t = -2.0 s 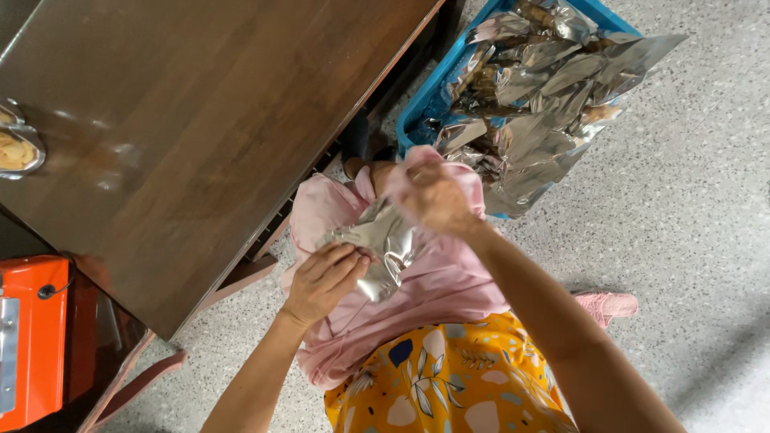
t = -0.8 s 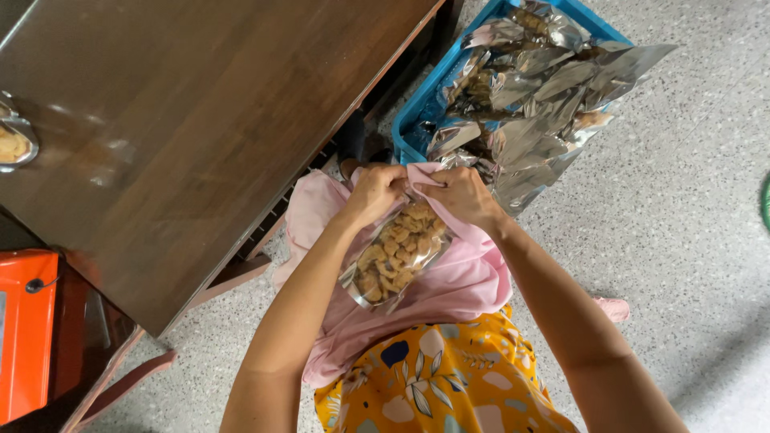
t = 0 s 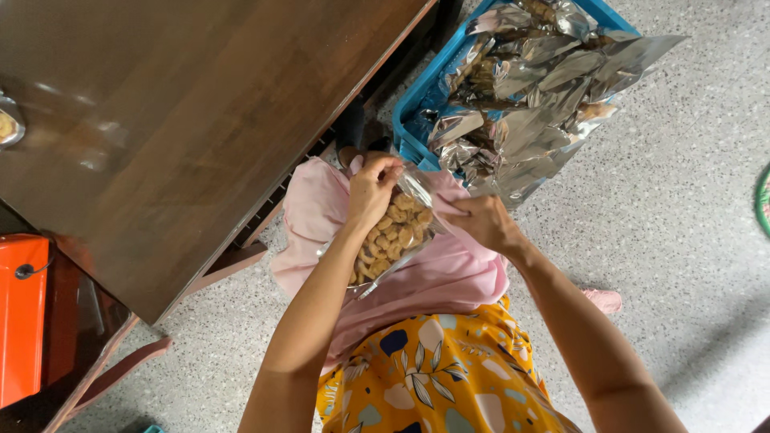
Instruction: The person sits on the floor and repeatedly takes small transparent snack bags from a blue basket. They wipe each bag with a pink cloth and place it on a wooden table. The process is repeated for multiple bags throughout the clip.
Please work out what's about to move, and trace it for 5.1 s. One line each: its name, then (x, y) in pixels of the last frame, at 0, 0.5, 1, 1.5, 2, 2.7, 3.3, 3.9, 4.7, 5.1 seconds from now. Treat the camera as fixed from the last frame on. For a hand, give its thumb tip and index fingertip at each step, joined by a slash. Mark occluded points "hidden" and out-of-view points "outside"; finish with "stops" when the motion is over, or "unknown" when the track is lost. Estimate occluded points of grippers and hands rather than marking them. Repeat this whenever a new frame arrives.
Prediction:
pink cloth: (415, 274) (423, 268) (417, 279) (418, 281) (421, 279) (411, 264) (397, 277) stops
clear foil-backed snack bag: (392, 231) (403, 232) (400, 238) (402, 236) (403, 234) (296, 254) outside outside stops
clear foil-backed snack bag: hidden hidden hidden hidden hidden hidden hidden hidden (448, 175) (323, 196)
left hand: (401, 167)/(399, 161) (433, 181)/(411, 164) (423, 182)/(416, 158) (411, 179)/(414, 176) (412, 173)/(410, 170) (262, 225)/(265, 220) outside (107, 148)/(103, 118) (459, 179)/(437, 151) (248, 216)/(245, 209)
right hand: (446, 214)/(443, 208) (508, 179)/(494, 168) (432, 190)/(441, 172) (423, 183)/(428, 181) (457, 221)/(460, 217) (384, 193)/(399, 186) (325, 194)/(329, 187) (454, 133)/(441, 120) (481, 158)/(457, 138) (442, 225)/(440, 205)

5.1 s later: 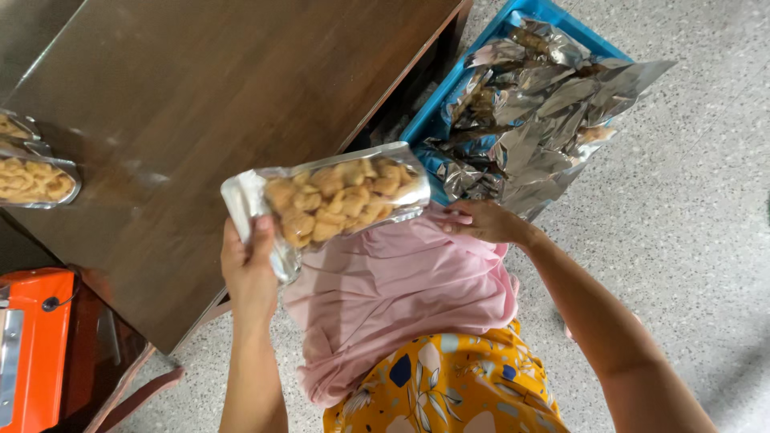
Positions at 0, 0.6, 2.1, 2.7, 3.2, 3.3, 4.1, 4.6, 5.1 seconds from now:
pink cloth: (403, 289) (414, 272) (416, 274) (415, 290) (405, 259) (405, 253) (416, 300) stops
clear foil-backed snack bag: (334, 201) (384, 226) (395, 214) (378, 266) (366, 275) (369, 278) (400, 261) (405, 257) (403, 254)
left hand: (265, 220)/(262, 215) (355, 248)/(364, 242) (355, 251)/(354, 246) (359, 280)/(364, 275) (366, 280)/(363, 279) (364, 283)/(362, 279) (432, 211)/(440, 194) (413, 203)/(412, 195) (406, 200)/(407, 193)
right hand: (449, 230)/(447, 212) (443, 270)/(445, 221) (536, 172)/(514, 168) (389, 230)/(388, 213) (410, 277)/(408, 252) (378, 268)/(379, 236) (461, 249)/(465, 243) (431, 215)/(430, 213) (423, 212)/(423, 209)

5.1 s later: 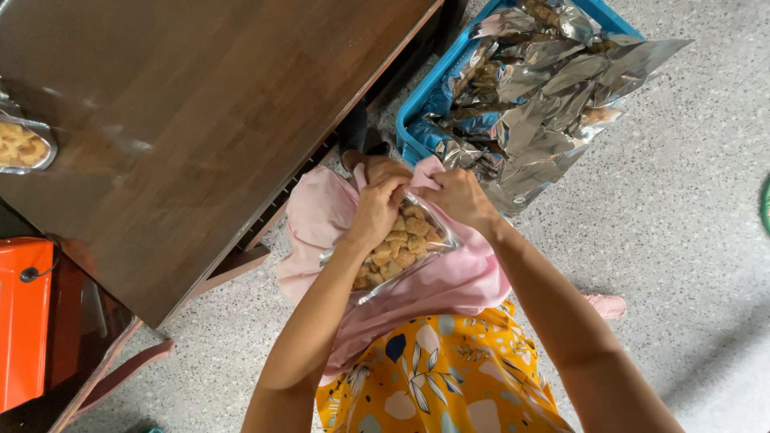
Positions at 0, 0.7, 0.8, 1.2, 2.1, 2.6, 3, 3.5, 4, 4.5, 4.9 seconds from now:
pink cloth: (415, 283) (420, 271) (420, 271) (414, 278) (415, 283) (418, 281) (423, 283) (409, 264) (410, 285) stops
clear foil-backed snack bag: (399, 241) (399, 238) (398, 238) (395, 241) (399, 242) (397, 236) (386, 256) (243, 282) (42, 226) (17, 203) (17, 203)
left hand: (404, 186)/(405, 178) (425, 183)/(399, 173) (424, 183)/(399, 172) (421, 194)/(405, 169) (404, 186)/(406, 182) (405, 177)/(405, 176) (408, 203)/(412, 185) (188, 281)/(189, 270) outside outside (328, 167)/(341, 171)
right hand: (421, 198)/(421, 195) (516, 205)/(509, 191) (496, 200)/(487, 187) (438, 215)/(439, 194) (417, 190)/(417, 189) (456, 226)/(463, 224) (454, 235)/(458, 227) (396, 202)/(416, 184) (323, 234)/(324, 218) (410, 171)/(410, 159) (527, 89)/(523, 69)

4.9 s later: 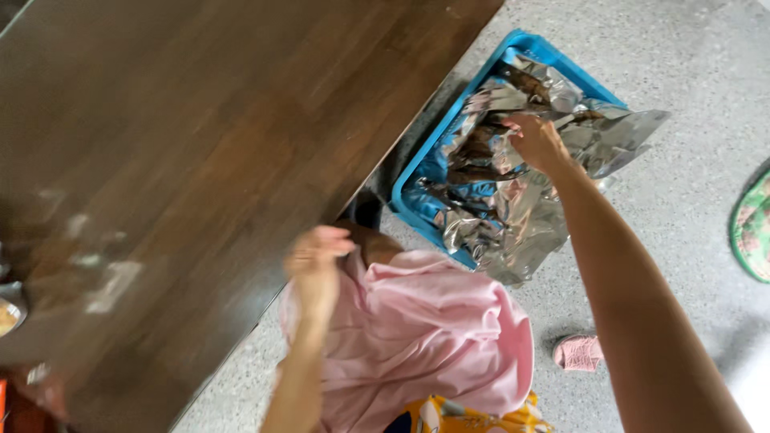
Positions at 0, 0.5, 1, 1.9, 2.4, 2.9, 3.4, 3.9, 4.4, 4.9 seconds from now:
pink cloth: (415, 337) (415, 337) (415, 337) (424, 313) (404, 327) (421, 330) (406, 335) (449, 302) (416, 343) (411, 349)
clear foil-backed snack bag: hidden (482, 101) (496, 192) (363, 283) (372, 319) (397, 287) (374, 311) (402, 290) (378, 347) (374, 344)
left hand: (325, 241)/(338, 242) (429, 236)/(429, 230) (491, 224)/(476, 162) (296, 317)/(310, 309) (367, 322)/(369, 310) (354, 319)/(359, 317) (362, 323)/(367, 319) (370, 339)/(364, 337) (362, 367)/(367, 358) (363, 361)/(367, 359)
right hand: (509, 137)/(504, 118) (506, 103)/(499, 90) (511, 181)/(506, 173) (590, 218)/(562, 216) (403, 339)/(394, 320) (511, 230)/(498, 230) (396, 276)/(393, 266) (599, 260)/(573, 237) (383, 297)/(372, 286) (455, 342)/(427, 333)

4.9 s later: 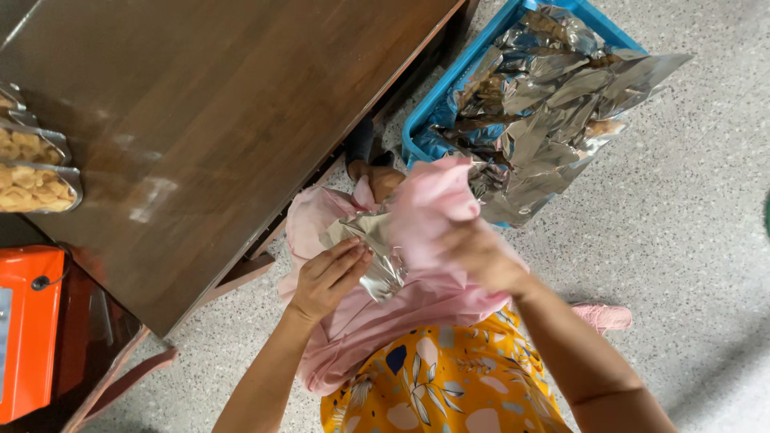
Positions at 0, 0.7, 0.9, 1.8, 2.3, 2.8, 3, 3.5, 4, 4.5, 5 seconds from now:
pink cloth: (409, 277) (433, 254) (447, 254) (417, 283) (417, 286) (428, 274) (426, 275) (412, 285) (419, 289) (417, 282) (419, 293)
clear foil-backed snack bag: (373, 250) (361, 248) (386, 276) (404, 235) (408, 241) (408, 241) (410, 240) (395, 247) (410, 242) (404, 237) (395, 259)
left hand: (361, 265)/(364, 261) (373, 259)/(377, 254) (411, 257)/(432, 237) (405, 182)/(403, 177) (403, 186)/(403, 181) (432, 193)/(408, 184) (432, 193)/(407, 177) (428, 197)/(412, 167) (416, 194)/(418, 186) (413, 181)/(411, 180) (418, 217)/(422, 199)
right hand: (446, 250)/(422, 242) (559, 155)/(530, 151) (565, 190)/(543, 178) (449, 222)/(460, 227) (431, 195)/(421, 194) (544, 218)/(534, 221) (517, 208)/(507, 195) (439, 210)/(441, 193) (432, 198)/(436, 195) (453, 225)/(453, 215) (457, 245)/(467, 230)

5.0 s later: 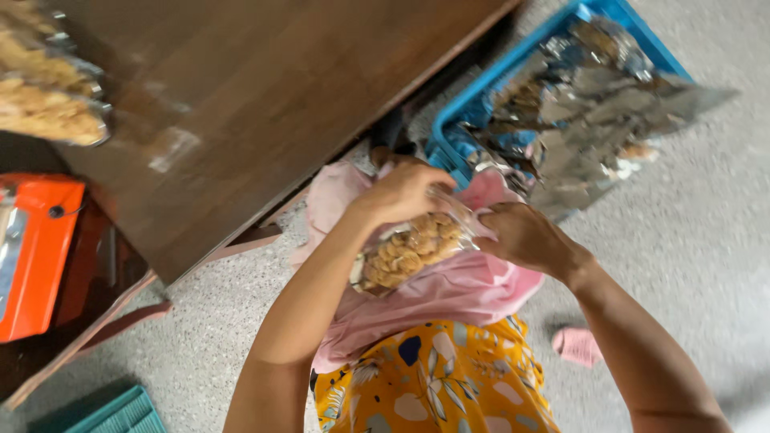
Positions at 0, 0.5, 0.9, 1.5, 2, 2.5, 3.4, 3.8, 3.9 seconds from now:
pink cloth: (427, 286) (436, 271) (417, 268) (417, 268) (417, 268) (417, 268) (417, 268) (412, 260) (420, 261)
clear foil-backed snack bag: (411, 248) (320, 241) (75, 173) (80, 151) stops
clear foil-backed snack bag: hidden hidden hidden hidden hidden (616, 91) (467, 181) (384, 156) (387, 165)
left hand: (442, 209)/(448, 192) (276, 218)/(293, 204) (26, 188)/(19, 158) (55, 167)/outside (453, 180)/(457, 170) (466, 190)/(469, 181) (483, 140)/(468, 131) (336, 123)/(326, 134) (325, 129)/(320, 138)
right hand: (477, 243)/(488, 230) (468, 186)/(483, 173) (408, 188)/(406, 151) (432, 181)/(433, 152) (565, 122)/(573, 104) (615, 93)/(629, 87) (520, 159)/(520, 121) (464, 174)/(465, 172) (493, 171)/(486, 163)

